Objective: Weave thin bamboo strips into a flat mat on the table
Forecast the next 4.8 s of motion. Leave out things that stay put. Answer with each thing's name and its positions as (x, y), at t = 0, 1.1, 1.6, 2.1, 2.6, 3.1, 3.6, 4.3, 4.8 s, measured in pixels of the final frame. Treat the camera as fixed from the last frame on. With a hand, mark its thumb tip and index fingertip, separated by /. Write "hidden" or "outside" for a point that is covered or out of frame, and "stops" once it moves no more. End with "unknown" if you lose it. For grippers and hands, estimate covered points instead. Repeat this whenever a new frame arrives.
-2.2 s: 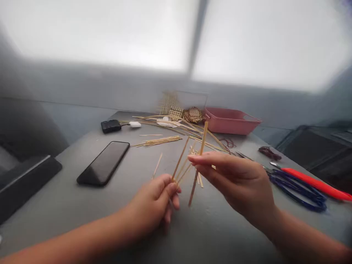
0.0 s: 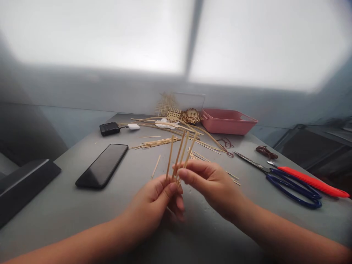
bunch of thin bamboo strips: (178, 163) (176, 164) (176, 163) (178, 164) (183, 166) (184, 166) (180, 164) (186, 167) (192, 168)
left hand: (187, 180)/(179, 195) (184, 177)/(187, 193) (184, 178)/(188, 193) (185, 181)/(183, 196) (189, 187)/(197, 203) (190, 185)/(196, 205) (187, 181)/(192, 203) (190, 187)/(199, 199) (194, 193)/(196, 201)
right hand: (176, 169)/(175, 178) (174, 173)/(177, 175) (174, 174)/(180, 176) (174, 171)/(178, 173) (172, 176)/(163, 186) (173, 172)/(163, 187) (171, 179)/(162, 178) (172, 177)/(159, 184) (177, 176)/(165, 184)

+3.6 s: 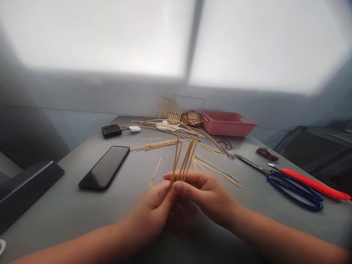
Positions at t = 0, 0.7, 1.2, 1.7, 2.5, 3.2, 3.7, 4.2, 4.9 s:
bunch of thin bamboo strips: (181, 167) (187, 171) (192, 171) (179, 163) (180, 164) (181, 164) (180, 162) (179, 161) (186, 168)
left hand: (188, 185)/(193, 206) (190, 191)/(199, 202) (195, 196)/(197, 204) (188, 186)/(191, 200) (184, 186)/(182, 202) (186, 185)/(187, 198) (190, 185)/(189, 197) (189, 184)/(188, 197) (183, 194)/(188, 206)
right hand: (172, 183)/(163, 181) (174, 181)/(160, 187) (178, 180)/(167, 187) (178, 175)/(179, 178) (178, 177)/(180, 179) (177, 175)/(181, 179) (180, 173)/(183, 175) (180, 172)/(183, 168) (183, 184)/(178, 180)

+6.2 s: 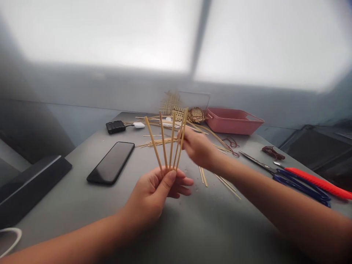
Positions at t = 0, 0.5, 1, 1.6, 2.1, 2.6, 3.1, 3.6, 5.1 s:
bunch of thin bamboo strips: (168, 145) (171, 150) (175, 151) (180, 157) (180, 157) (182, 160) (178, 157) (181, 158) (187, 163)
brown-backed bamboo strip: (181, 133) (200, 149) (195, 152) (195, 153) (191, 164) (184, 169) (177, 170) (176, 172) (181, 183)
left hand: (182, 170)/(183, 179) (181, 169)/(182, 177) (180, 173)/(183, 180) (182, 177)/(185, 185) (190, 179)/(190, 191) (188, 181)/(188, 193) (189, 178)/(188, 188) (192, 178)/(190, 189) (196, 187)/(196, 197)
right hand: (178, 142)/(177, 146) (202, 151)/(204, 161) (198, 153)/(199, 163) (196, 155)/(196, 161) (192, 163)/(194, 172) (193, 169)/(191, 164) (190, 171)/(190, 176) (191, 172)/(191, 179) (192, 177)/(193, 178)

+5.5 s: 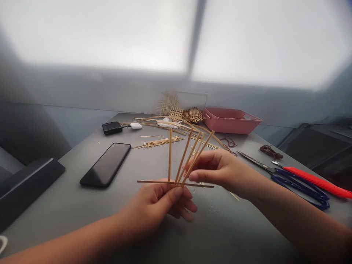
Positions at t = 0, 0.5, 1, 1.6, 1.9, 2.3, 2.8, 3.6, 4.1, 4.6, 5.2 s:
bunch of thin bamboo strips: (181, 163) (160, 148) (160, 148) (164, 151) (176, 157) (180, 163) (173, 156) (179, 160) (181, 162) (179, 158) (178, 157)
brown-backed bamboo strip: (175, 183) (159, 165) (159, 165) (163, 168) (178, 182) (186, 193) (167, 174) (175, 181) (171, 181) (173, 179) (174, 177)
thin pale bamboo strip: hidden (199, 168) (191, 165) (193, 149) (193, 155) (197, 155) (196, 151) (195, 156) (192, 160) (185, 154) (170, 164)
left hand: (191, 186)/(189, 199) (177, 168)/(175, 176) (175, 167)/(175, 174) (179, 170)/(178, 180) (185, 186)/(186, 202) (188, 195)/(188, 216) (182, 178)/(180, 188) (187, 185)/(185, 199) (182, 184)/(184, 196) (187, 182)/(185, 197) (187, 182)/(185, 195)
right hand: (188, 173)/(186, 172) (196, 164)/(203, 169) (200, 170)/(202, 173) (192, 152)/(191, 154) (193, 156)/(192, 159) (198, 154)/(197, 156) (197, 153)/(196, 156) (198, 155)/(199, 153) (194, 160)/(201, 153) (198, 158)/(192, 163) (192, 166)/(195, 173)

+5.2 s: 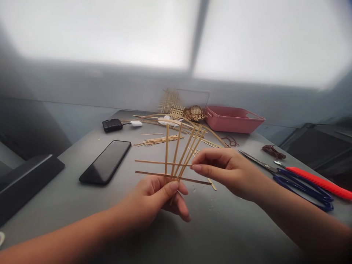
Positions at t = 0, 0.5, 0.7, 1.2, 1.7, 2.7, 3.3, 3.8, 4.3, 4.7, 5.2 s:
bunch of thin bamboo strips: (178, 157) (178, 157) (178, 158) (169, 152) (173, 154) (163, 148) (168, 153) (171, 155) (180, 161) (175, 156) (182, 163)
brown-backed bamboo strip: (173, 177) (173, 179) (174, 180) (166, 171) (169, 174) (157, 167) (160, 170) (164, 173) (181, 189) (169, 175) (173, 184)
thin pale bamboo strip: (170, 164) (169, 169) (170, 170) (165, 163) (169, 165) (155, 159) (158, 162) (163, 164) (183, 177) (169, 165) (173, 173)
flat pale bamboo strip: hidden hidden hidden hidden hidden (193, 151) (196, 155) (195, 151) (204, 151) (199, 149) (196, 157)
left hand: (187, 183)/(185, 196) (186, 182)/(185, 196) (186, 182)/(185, 196) (177, 176)/(179, 186) (184, 179)/(182, 190) (172, 170)/(172, 175) (174, 174)/(173, 179) (177, 178)/(179, 186) (181, 190)/(188, 212) (179, 178)/(183, 190) (184, 190)/(185, 203)
right hand: (192, 166)/(195, 173) (192, 173)/(202, 181) (192, 176)/(202, 184) (196, 160)/(205, 166) (196, 173)/(199, 177) (199, 154)/(202, 165) (199, 158)/(207, 169) (199, 151)/(201, 160) (204, 149)/(203, 155) (204, 149)/(208, 159) (194, 155)/(199, 165)

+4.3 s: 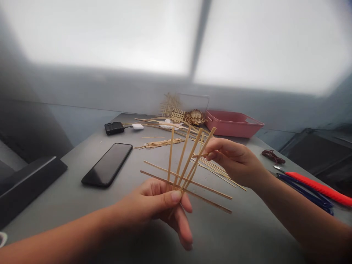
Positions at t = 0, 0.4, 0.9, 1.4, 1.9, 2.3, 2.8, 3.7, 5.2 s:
bunch of thin bamboo strips: (182, 164) (177, 159) (183, 166) (184, 167) (182, 161) (183, 164) (180, 163) (160, 148) (182, 163)
brown-backed bamboo strip: (183, 191) (171, 177) (175, 186) (179, 188) (177, 183) (178, 185) (176, 185) (159, 163) (180, 188)
thin pale bamboo strip: (185, 179) (171, 168) (175, 176) (179, 178) (177, 173) (179, 176) (177, 174) (158, 154) (182, 177)
flat pale bamboo strip: (205, 155) (201, 152) (198, 160) (196, 161) (194, 155) (186, 167) (182, 168) (163, 148) (193, 173)
thin bamboo strip: hidden hidden hidden hidden hidden hidden hidden (201, 162) (209, 150)
left hand: (183, 192)/(190, 214) (181, 180)/(185, 193) (185, 193)/(187, 206) (189, 194)/(189, 210) (186, 186)/(187, 199) (190, 191)/(188, 205) (189, 189)/(188, 202) (171, 165)/(170, 173) (184, 193)/(188, 213)
right hand: (205, 152)/(205, 158) (205, 152)/(209, 162) (195, 158)/(200, 168) (194, 165)/(207, 164) (199, 163)/(206, 175) (195, 170)/(198, 179) (191, 172)/(196, 177) (200, 164)/(202, 166) (214, 152)/(210, 155)

